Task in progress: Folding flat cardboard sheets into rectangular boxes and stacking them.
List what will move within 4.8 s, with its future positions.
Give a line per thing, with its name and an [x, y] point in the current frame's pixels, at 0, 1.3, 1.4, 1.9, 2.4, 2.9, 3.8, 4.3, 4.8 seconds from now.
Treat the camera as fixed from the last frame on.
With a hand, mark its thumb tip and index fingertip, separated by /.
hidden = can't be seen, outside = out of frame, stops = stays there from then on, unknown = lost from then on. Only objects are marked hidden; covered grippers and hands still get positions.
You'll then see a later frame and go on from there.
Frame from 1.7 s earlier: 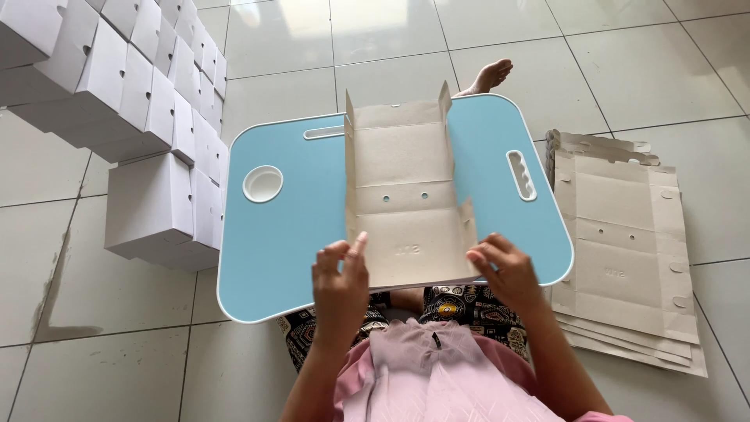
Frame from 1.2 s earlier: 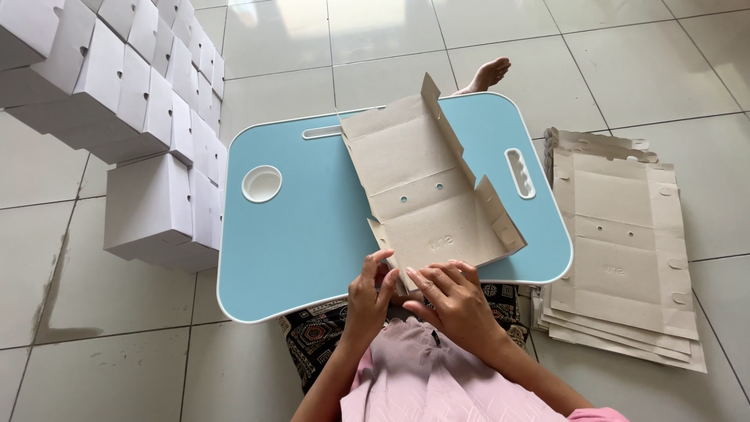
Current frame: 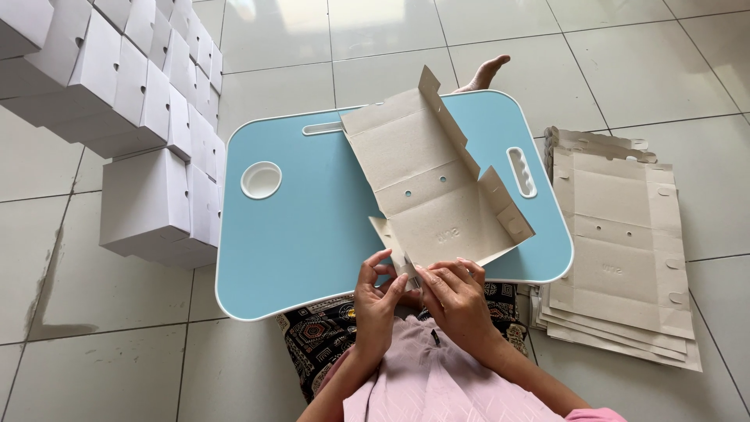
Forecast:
white cardboard folding box: [430, 190] [396, 188] [396, 186] [373, 148] [373, 147] [377, 151] [400, 152] [403, 150] [394, 152]
left hand: [406, 280]/[390, 251] [461, 165]/[438, 179] [451, 171]/[439, 174] [406, 166]/[415, 163] [408, 164]/[416, 157] [421, 176]/[429, 163] [351, 160]/[336, 154] [352, 177]/[318, 133] [352, 180]/[326, 123]
right hand: [423, 286]/[418, 268] [454, 205]/[461, 224] [449, 205]/[454, 225] [429, 157]/[431, 166] [426, 156]/[432, 167] [434, 143]/[432, 150] [449, 127]/[457, 108] [354, 170]/[347, 172] [347, 115]/[359, 136]

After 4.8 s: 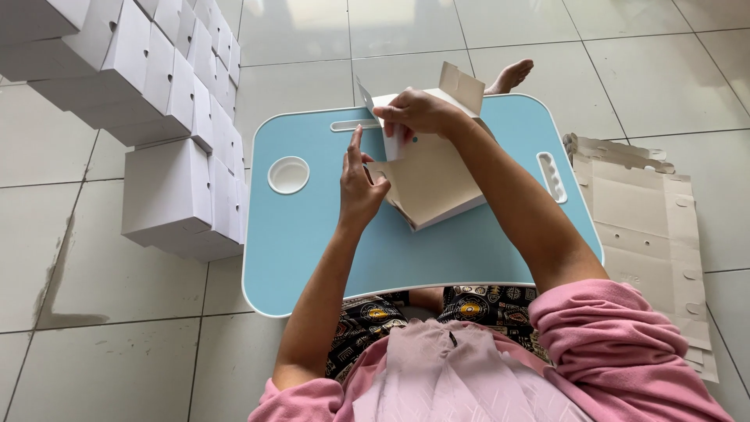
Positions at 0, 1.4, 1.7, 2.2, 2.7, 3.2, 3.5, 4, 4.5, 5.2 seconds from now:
white cardboard folding box: [427, 152] [429, 148] [427, 148] [427, 150] [417, 156] [412, 153] [426, 156] [399, 159] [389, 155] [394, 139]
left hand: [382, 180]/[359, 121] [383, 172]/[370, 145] [382, 173]/[371, 146] [372, 153]/[366, 155] [347, 142]/[349, 122] [363, 160]/[363, 147] [374, 162]/[376, 136] [439, 162]/[440, 134] [443, 125]/[461, 108] [454, 127]/[454, 112]
right hand: [380, 113]/[390, 135] [397, 177]/[385, 157] [391, 181]/[383, 164] [392, 193]/[379, 181] [487, 106]/[472, 92] [460, 123]/[446, 118] [456, 131]/[482, 108] [426, 162]/[454, 134] [423, 163]/[434, 147] [469, 126]/[462, 123]

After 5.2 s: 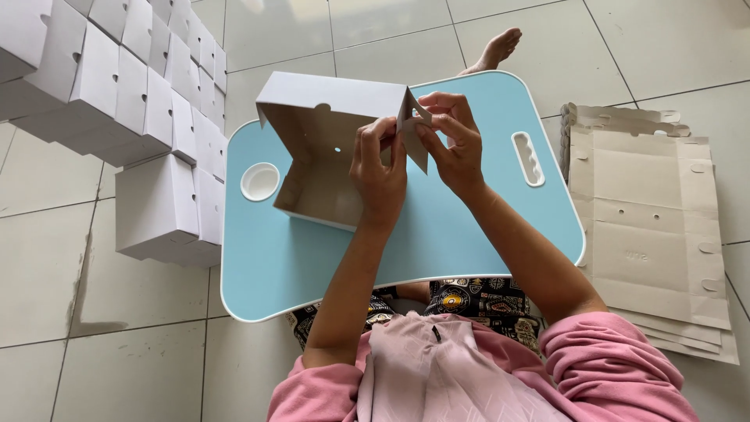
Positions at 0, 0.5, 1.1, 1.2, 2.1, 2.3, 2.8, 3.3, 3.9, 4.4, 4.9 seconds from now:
white cardboard folding box: [340, 150] [336, 161] [339, 160] [336, 160] [379, 155] [388, 153] [421, 154] [423, 134] [404, 126] [409, 126] [413, 130]
left hand: [401, 129]/[394, 115] [403, 138]/[395, 124] [406, 139]/[395, 124] [401, 138]/[389, 121] [339, 156]/[278, 146] [357, 170]/[320, 128] [409, 165]/[386, 128] [396, 156]/[395, 142] [362, 146]/[359, 142] [362, 148]/[358, 146] [361, 150]/[356, 150]
right hand: [417, 126]/[410, 123] [414, 128]/[408, 127] [404, 142]/[405, 137] [404, 140]/[405, 135] [432, 118]/[445, 106] [445, 100]/[459, 106] [411, 185]/[417, 175] [432, 113]/[443, 128] [366, 146]/[359, 146] [372, 147]/[368, 149] [372, 155]/[370, 154]

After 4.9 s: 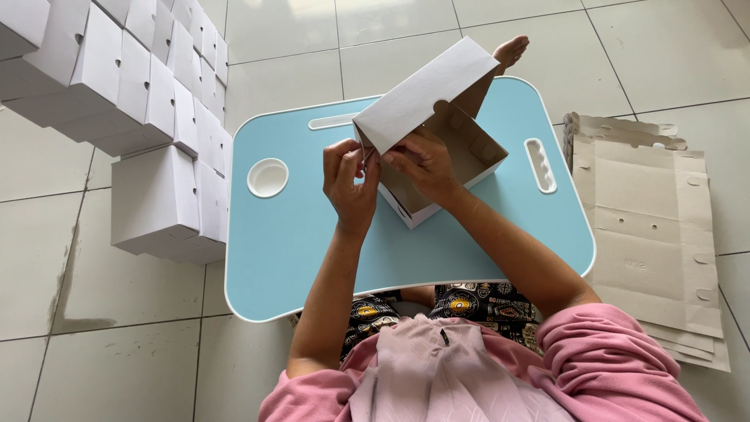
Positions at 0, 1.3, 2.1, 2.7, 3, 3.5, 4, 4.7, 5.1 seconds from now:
white cardboard folding box: [430, 131] [423, 119] [416, 118] stops
left hand: [377, 148]/[372, 148] [374, 151]/[370, 166] [381, 153]/[375, 167] [377, 154]/[374, 166] [379, 155]/[376, 168] [372, 149]/[368, 169] [373, 150]/[367, 162] [377, 152]/[375, 159] [377, 153]/[375, 159]

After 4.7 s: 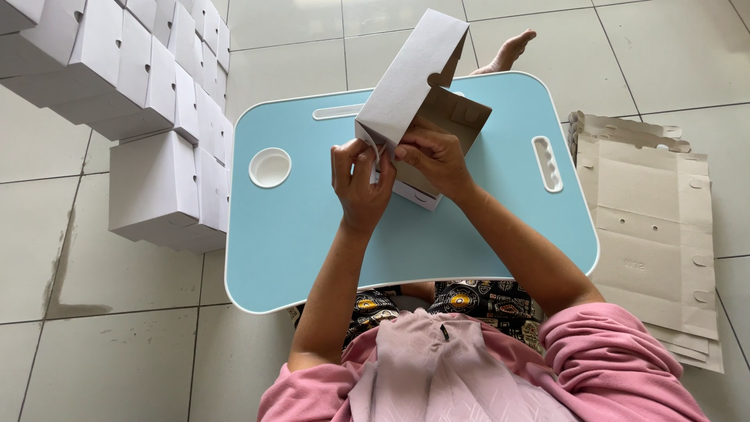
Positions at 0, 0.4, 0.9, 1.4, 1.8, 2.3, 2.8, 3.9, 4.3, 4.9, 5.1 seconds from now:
white cardboard folding box: [422, 111] [422, 112] [423, 110] [425, 110] [420, 108] [432, 124] [411, 127] [402, 143] [403, 138] [425, 161] [423, 159]
left hand: [385, 146]/[383, 153] [385, 148]/[383, 153] [379, 145]/[379, 146] [404, 161]/[379, 165] [398, 165]/[379, 167] [394, 169]/[382, 164] [374, 149]/[347, 134] [332, 141]/[320, 125] [334, 141]/[334, 124] [356, 161]/[366, 121] [356, 167]/[367, 127]
right hand: [395, 150]/[389, 148] [396, 149]/[390, 151] [395, 148]/[389, 142] [396, 150]/[390, 138] [403, 146]/[393, 138] [394, 164]/[386, 143] [387, 171]/[366, 140] [453, 110]/[455, 120] [459, 101]/[458, 108] [463, 136]/[462, 107] [465, 143]/[462, 106]

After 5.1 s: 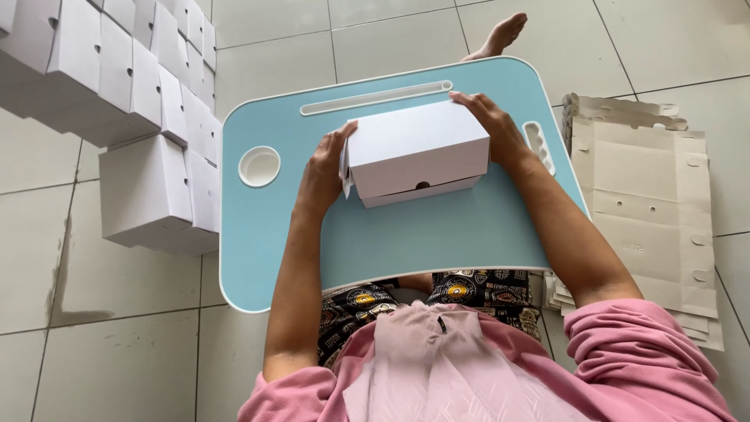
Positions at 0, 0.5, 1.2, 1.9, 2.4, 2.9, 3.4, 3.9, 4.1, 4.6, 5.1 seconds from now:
white cardboard folding box: [416, 151] [419, 151] [418, 153] [420, 145] [391, 136] [265, 192] [118, 227] [123, 193] [123, 193] [123, 193] hidden
left hand: [348, 163]/[356, 121] [349, 163]/[358, 125] [349, 164]/[360, 122] [376, 161]/[393, 129] [345, 147]/[327, 119] [218, 218]/[181, 198] [101, 261]/[76, 281] [115, 233]/[77, 261] [230, 214]/[190, 185] [400, 205]/[401, 172] [489, 204]/[501, 169]
right hand: [458, 133]/[452, 95] [476, 105]/[465, 78] [459, 132]/[443, 120] [462, 122]/[443, 105] [438, 114]/[437, 94] [329, 166]/[311, 142] [300, 231]/[276, 214] [297, 235]/[285, 223] [301, 221]/[292, 209] [456, 154]/[454, 134] [546, 208]/[585, 196]

